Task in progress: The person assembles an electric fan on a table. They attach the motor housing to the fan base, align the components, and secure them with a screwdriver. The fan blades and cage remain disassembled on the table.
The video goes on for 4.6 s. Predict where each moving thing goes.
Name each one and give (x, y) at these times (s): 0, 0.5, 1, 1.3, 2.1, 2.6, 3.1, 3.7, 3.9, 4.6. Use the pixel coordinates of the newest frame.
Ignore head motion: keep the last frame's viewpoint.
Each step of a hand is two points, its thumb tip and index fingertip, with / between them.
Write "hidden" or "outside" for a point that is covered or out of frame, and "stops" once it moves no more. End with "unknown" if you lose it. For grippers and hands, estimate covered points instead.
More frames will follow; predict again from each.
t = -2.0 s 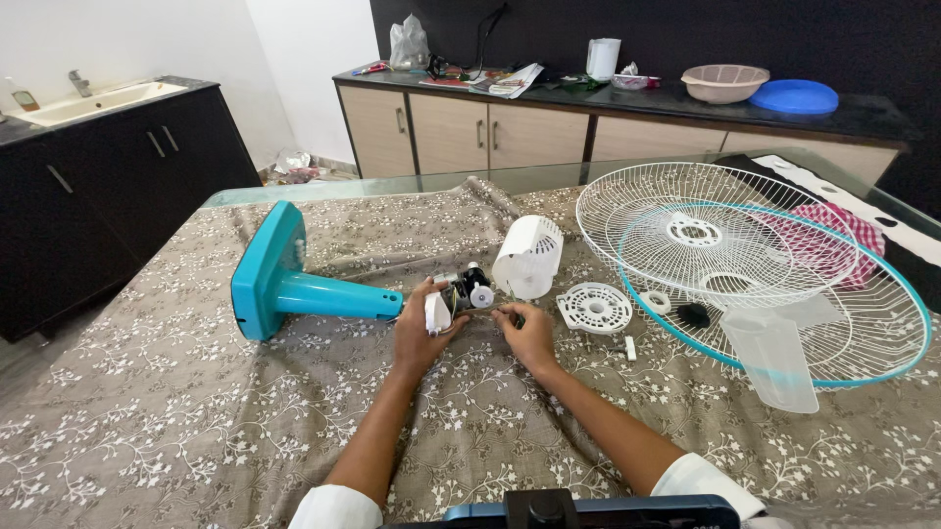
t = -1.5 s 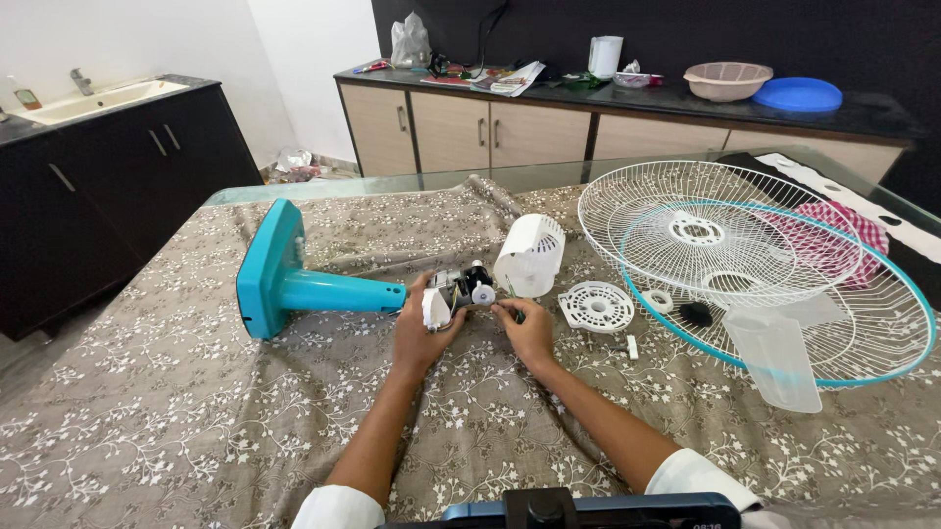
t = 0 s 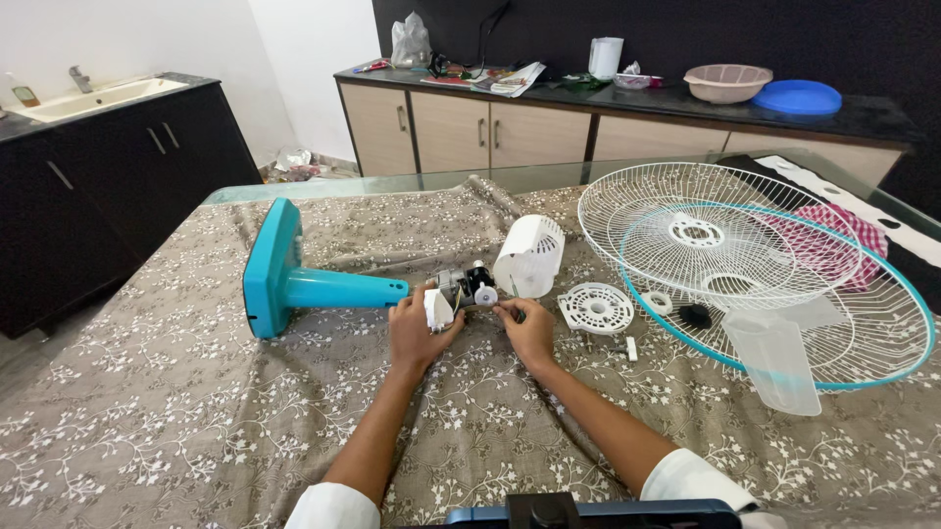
left hand: (463, 315)/(433, 283) (464, 316)/(434, 282) (454, 330)/(436, 280) (447, 326)/(435, 275) (448, 329)/(438, 278) (436, 336)/(432, 278) (423, 309)/(429, 298) (482, 329)/(480, 304) (474, 330)/(479, 306) (478, 327)/(472, 309)

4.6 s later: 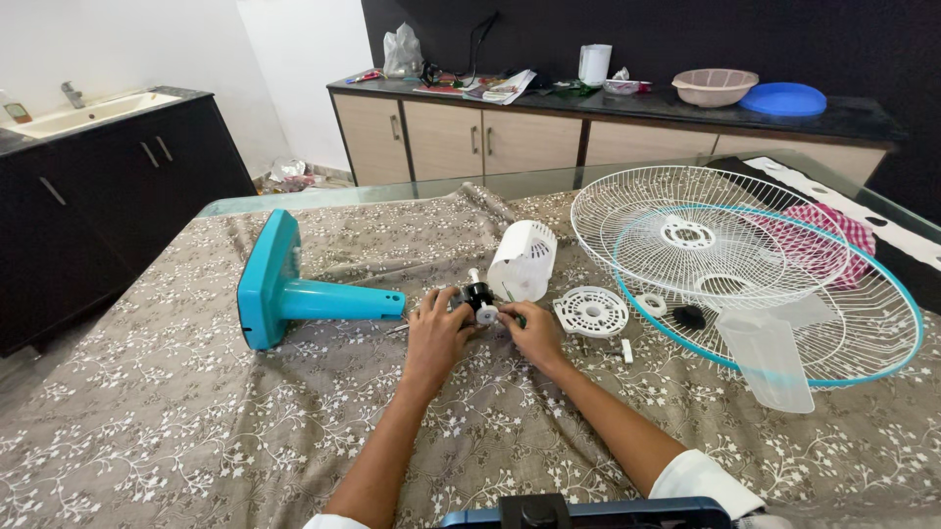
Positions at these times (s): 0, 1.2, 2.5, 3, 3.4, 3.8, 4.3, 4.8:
right hand: (499, 315)/(502, 308) (489, 317)/(491, 317) (517, 334)/(514, 326) (512, 332)/(505, 326) (483, 320)/(478, 312) stops

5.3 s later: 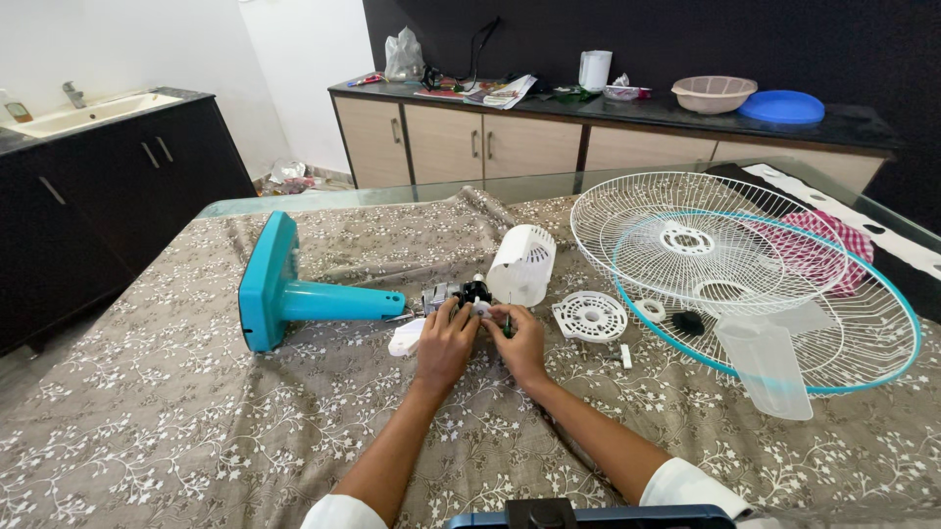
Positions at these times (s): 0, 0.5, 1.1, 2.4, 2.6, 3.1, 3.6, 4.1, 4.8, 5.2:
left hand: (468, 329)/(472, 316) (470, 328)/(474, 315) (474, 323)/(474, 317) (474, 328)/(476, 314) (486, 348)/(488, 337) (484, 346)/(477, 339) (468, 342)/(462, 289) (448, 330)/(455, 289) stops
right hand: (485, 320)/(490, 309) (487, 322)/(489, 302) (486, 326)/(487, 306) (486, 326)/(489, 305) (488, 324)/(491, 301) (486, 326)/(490, 302) (486, 327)/(491, 300) (485, 326)/(490, 300) (514, 325)/(514, 296) (508, 335)/(508, 321)

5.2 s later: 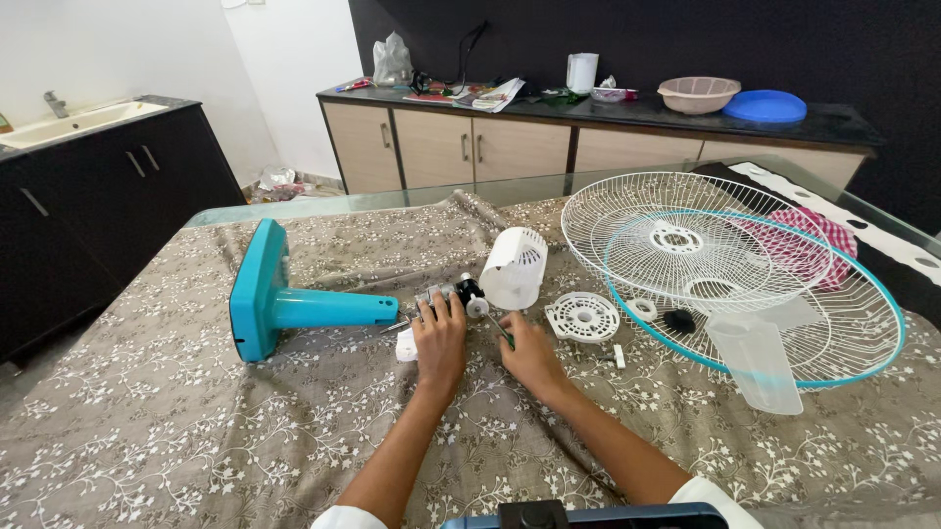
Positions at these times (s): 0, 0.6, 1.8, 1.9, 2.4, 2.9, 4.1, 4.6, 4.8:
right hand: (501, 336)/(501, 322) (497, 337)/(498, 329) (506, 344)/(501, 325) (510, 344)/(503, 321) (502, 356)/(502, 333) (502, 339)/(502, 327) (496, 331)/(504, 336) (501, 361)/(504, 318) (512, 337)/(509, 327)

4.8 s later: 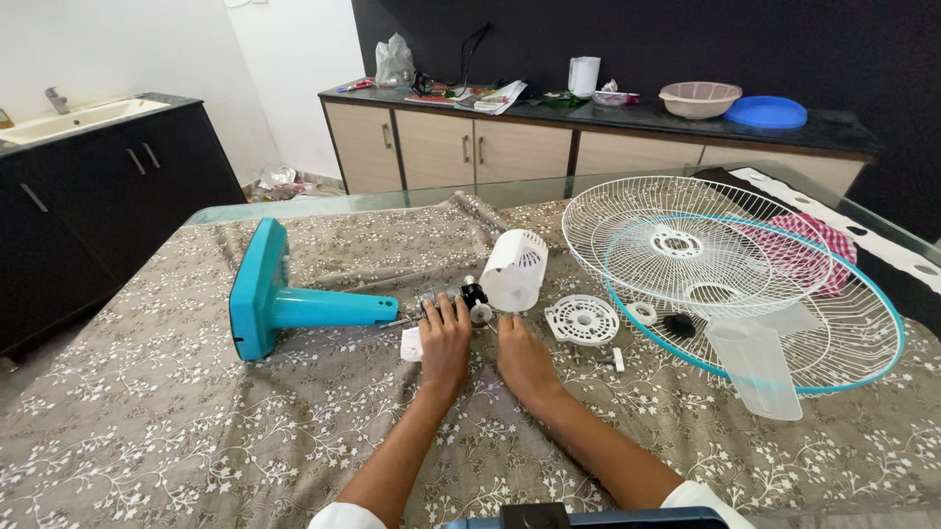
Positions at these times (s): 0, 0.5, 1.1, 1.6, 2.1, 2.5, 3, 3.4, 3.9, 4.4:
right hand: (511, 340)/(509, 330) (493, 331)/(503, 338) (508, 337)/(506, 335) (492, 332)/(502, 340) (498, 343)/(504, 334) (497, 327)/(506, 338) (504, 338)/(504, 329) (507, 340)/(504, 333) (498, 344)/(496, 339) (495, 323)/(505, 330)

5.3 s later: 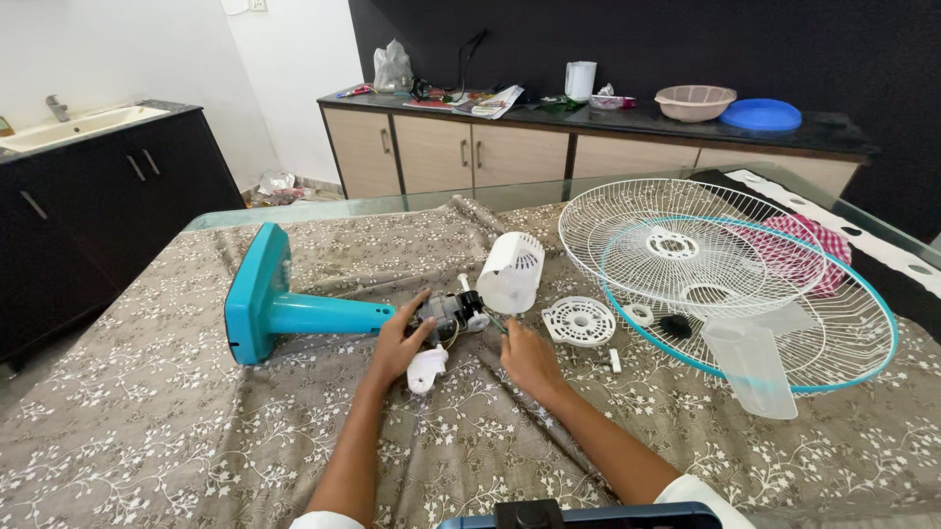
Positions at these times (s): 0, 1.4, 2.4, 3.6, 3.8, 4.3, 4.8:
left hand: (435, 320)/(428, 288) (448, 337)/(417, 295) (441, 322)/(404, 297) stops
right hand: (507, 336)/(509, 336) (503, 329)/(504, 330) (498, 326)/(499, 323) (500, 325)/(499, 323) (500, 331)/(498, 329) (494, 329)/(491, 323) (494, 321)/(494, 324)

